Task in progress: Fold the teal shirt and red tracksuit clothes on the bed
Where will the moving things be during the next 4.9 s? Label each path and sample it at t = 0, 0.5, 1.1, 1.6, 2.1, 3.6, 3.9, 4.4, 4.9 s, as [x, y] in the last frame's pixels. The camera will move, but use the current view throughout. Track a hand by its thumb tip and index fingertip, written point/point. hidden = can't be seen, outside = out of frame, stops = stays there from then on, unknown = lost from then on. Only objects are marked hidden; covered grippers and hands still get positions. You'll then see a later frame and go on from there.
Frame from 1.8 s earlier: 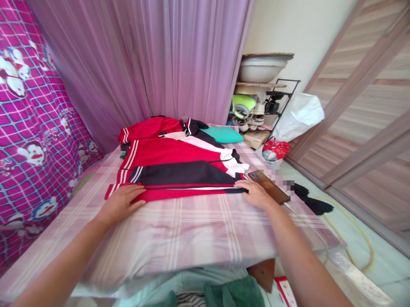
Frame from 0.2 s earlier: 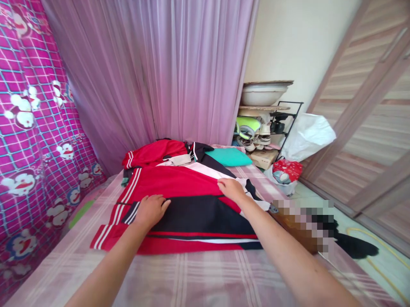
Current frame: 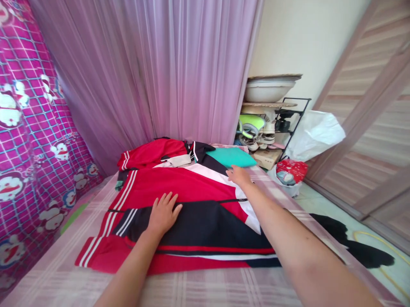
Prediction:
right hand: [227, 171]/[230, 168] [230, 170]/[230, 168] [198, 163]/[199, 162] [183, 177]/[181, 173] [183, 179]/[183, 174] [236, 190]/[241, 183] [233, 202]/[232, 191] [232, 219]/[230, 208] [233, 219]/[231, 209]

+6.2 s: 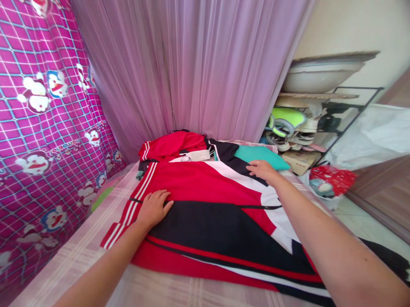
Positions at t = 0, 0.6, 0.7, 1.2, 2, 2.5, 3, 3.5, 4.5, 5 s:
red, black and white tracksuit jacket: [208, 209] [210, 211] [208, 211] [205, 222] [205, 221] [206, 222] [208, 225] [211, 226] [213, 224] [212, 223]
left hand: [171, 199]/[170, 194] [158, 168]/[161, 163] [157, 168]/[159, 164] [142, 193]/[150, 193] [189, 209]/[191, 199] [190, 209]/[192, 198] [195, 204]/[191, 189] [171, 197]/[173, 193] [147, 199]/[152, 193] [148, 188]/[145, 180]
right hand: [246, 167]/[244, 169] [251, 178]/[248, 180] [252, 178]/[249, 180] [261, 205]/[260, 207] [247, 171]/[247, 167] [239, 159]/[234, 157] [255, 201]/[244, 198] [259, 216]/[249, 208] [266, 207]/[260, 201] [259, 198]/[258, 193]

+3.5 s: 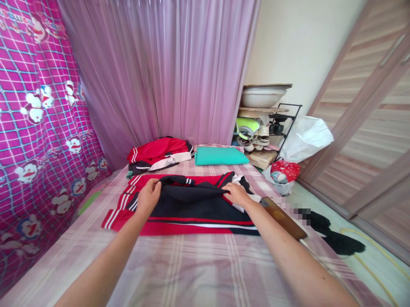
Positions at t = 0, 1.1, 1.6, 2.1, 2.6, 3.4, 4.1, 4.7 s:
left hand: [159, 184]/[160, 183] [140, 186]/[144, 183] [139, 182]/[136, 176] [149, 179]/[149, 173] [142, 180]/[142, 177] [143, 179]/[145, 172] [150, 175]/[150, 174] [155, 175]/[156, 171]
right hand: [225, 194]/[219, 191] [230, 188]/[227, 185] [226, 183]/[226, 180] [225, 177]/[224, 174] [228, 173]/[228, 171] [224, 170]/[224, 170] unknown

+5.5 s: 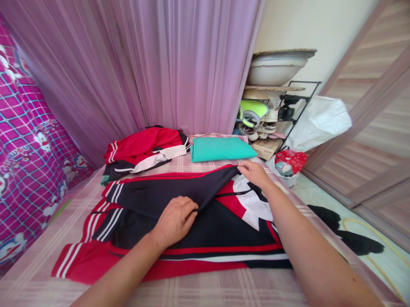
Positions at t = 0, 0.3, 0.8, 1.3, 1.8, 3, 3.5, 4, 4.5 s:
left hand: [196, 212]/[199, 211] [200, 218]/[199, 217] [185, 199]/[181, 186] stops
right hand: [237, 170]/[234, 171] [241, 175]/[235, 168] [219, 182]/[219, 175] [219, 180]/[220, 174] [242, 168]/[234, 164] [228, 170]/[229, 162] [205, 185]/[206, 174] unknown

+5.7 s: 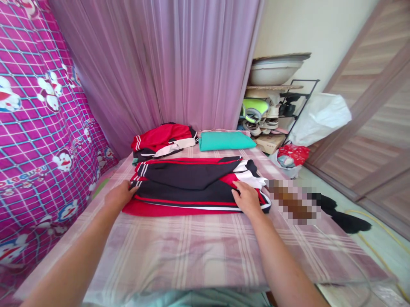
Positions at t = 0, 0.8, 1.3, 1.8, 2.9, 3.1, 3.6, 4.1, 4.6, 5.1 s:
left hand: [138, 184]/[131, 186] [165, 184]/[160, 176] [136, 173]/[136, 175] [132, 180]/[131, 190] [168, 166]/[168, 163] [169, 168]/[168, 164] [168, 167]/[168, 167] [161, 163]/[157, 163] [158, 163]/[155, 164] [183, 165]/[183, 161]
right hand: [234, 189]/[232, 182] [204, 187]/[206, 179] [222, 186]/[218, 182] [220, 189]/[215, 185] [186, 168]/[187, 162] [195, 166]/[198, 162] [213, 164]/[217, 160] stops

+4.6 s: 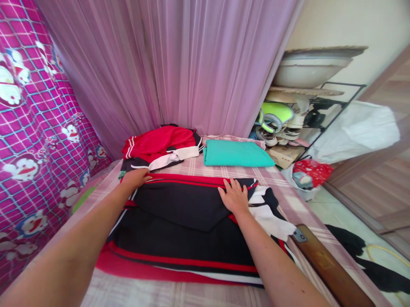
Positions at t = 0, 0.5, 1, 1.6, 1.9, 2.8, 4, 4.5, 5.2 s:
red, black and white tracksuit jacket: [197, 222] [195, 222] [189, 223] [187, 223] [188, 219] [192, 219] [193, 223] [190, 220] [196, 221]
left hand: [152, 178]/[149, 178] [182, 186]/[183, 177] [183, 189]/[183, 179] [182, 189]/[182, 179] [183, 189]/[182, 178] [187, 214]/[185, 199] [155, 226]/[157, 209] [155, 225]/[157, 209] [106, 232]/[107, 236]
right hand: [220, 187]/[225, 179] [220, 187]/[225, 179] [210, 184]/[214, 176] [236, 182]/[240, 176] [215, 188]/[217, 178] [199, 210]/[202, 196] [222, 227]/[221, 212] [214, 233]/[213, 216] [140, 183]/[137, 178]

